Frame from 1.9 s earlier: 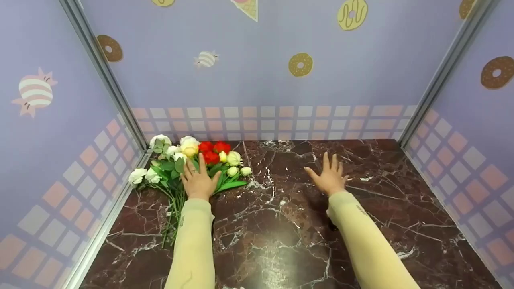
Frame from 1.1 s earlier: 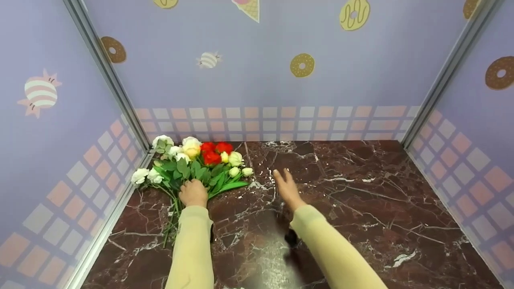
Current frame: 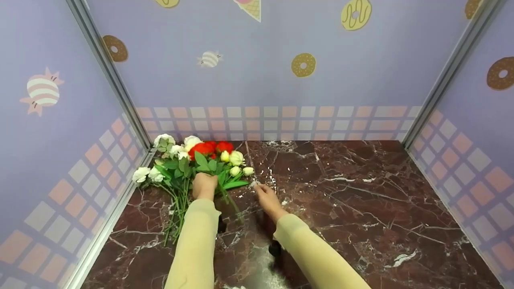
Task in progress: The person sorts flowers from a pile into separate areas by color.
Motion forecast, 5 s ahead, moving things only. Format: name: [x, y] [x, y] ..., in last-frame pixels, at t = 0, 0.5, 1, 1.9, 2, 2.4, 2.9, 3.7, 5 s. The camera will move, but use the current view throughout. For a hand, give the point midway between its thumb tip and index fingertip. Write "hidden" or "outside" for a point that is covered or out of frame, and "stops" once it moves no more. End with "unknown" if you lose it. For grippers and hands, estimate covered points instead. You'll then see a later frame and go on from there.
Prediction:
red rose: [215, 173] [219, 177] [221, 171] [258, 161] [262, 162] [291, 166] [337, 166] [383, 164] [406, 179]
left hand: [214, 177] [219, 176] [221, 163] [259, 163] [263, 164] [263, 175] [218, 176] [221, 180] [223, 174]
right hand: [252, 183] [238, 197] [238, 189] [264, 191] [269, 192] [295, 197] [336, 195] [379, 191] [417, 203]

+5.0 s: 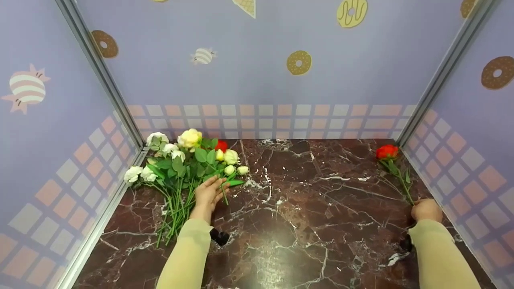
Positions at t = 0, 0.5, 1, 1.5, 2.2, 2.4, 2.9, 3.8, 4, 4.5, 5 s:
yellow rose: [209, 162] [214, 158] [218, 156] [232, 156] [256, 160] [257, 158] [261, 162] [266, 161] [271, 161] [293, 157] [329, 156]
left hand: [217, 174] [221, 172] [226, 172] [242, 169] [265, 177] [266, 178] [268, 180] [265, 178] [259, 177] [232, 176] [205, 183]
right hand: [411, 202] [416, 206] [400, 183] [330, 175] [270, 191] [266, 192] [266, 196] [273, 196] [277, 196] [297, 191] [330, 187]

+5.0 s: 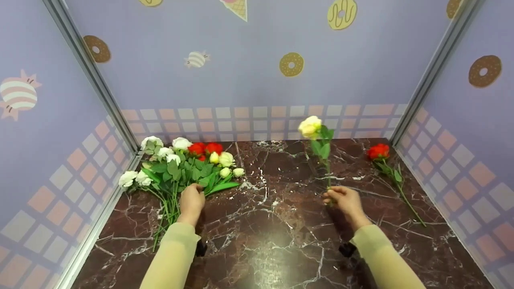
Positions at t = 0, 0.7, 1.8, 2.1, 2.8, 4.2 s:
yellow rose: [324, 156] [363, 165] [357, 172] stops
cream tulip: [218, 186] [218, 186] [227, 182] [229, 178] [231, 165] [256, 167]
left hand: [201, 186] [195, 196] [206, 190] [207, 187] [213, 175] [259, 180]
right hand: [325, 187] [373, 191] [371, 198] [371, 198] [351, 176] [263, 200]

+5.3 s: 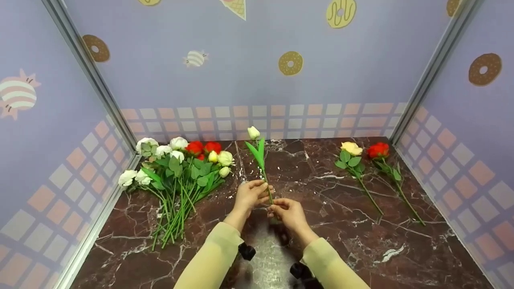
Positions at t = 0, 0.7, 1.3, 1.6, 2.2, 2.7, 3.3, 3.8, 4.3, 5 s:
cream tulip: [263, 165] [290, 160] [322, 162] [332, 167] [335, 175] stops
small white rosebud: [177, 174] [177, 174] [177, 174] [177, 174] [177, 174] [176, 176] [176, 174] [174, 166] [195, 156] [236, 158]
left hand: [264, 180] [234, 177] [177, 178] [166, 188] [174, 198] [174, 201] [174, 191] [174, 178] [196, 168] [238, 172]
right hand: [268, 201] [292, 192] [324, 187] [337, 190] [341, 194] [335, 195] [335, 194] [336, 190] [320, 185] [284, 194]

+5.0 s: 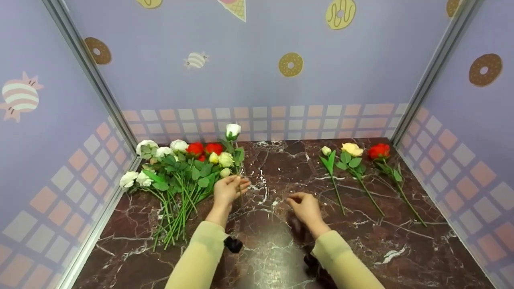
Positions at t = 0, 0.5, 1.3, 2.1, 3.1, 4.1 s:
small white rosebud: [236, 159] [253, 164] [263, 167] [294, 165] [306, 176] [306, 176]
left hand: [239, 173] [261, 181] [268, 184] [218, 179] [180, 191] [184, 188]
right hand: [285, 195] [269, 200] [270, 204] [295, 195] [308, 196] [306, 198]

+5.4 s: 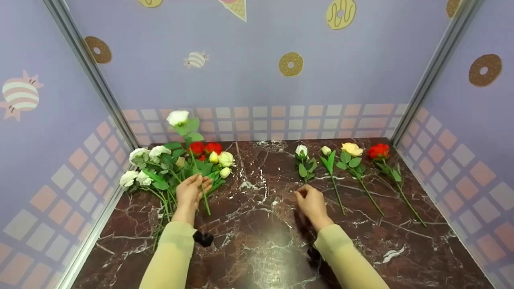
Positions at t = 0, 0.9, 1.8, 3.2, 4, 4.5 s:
large white rose: [193, 157] [244, 152] [278, 157] [300, 174] stops
left hand: [198, 171] [253, 178] [264, 185] [180, 189] [188, 194] [183, 192]
right hand: [293, 189] [262, 202] [279, 204] [307, 204] [304, 207] [307, 200]

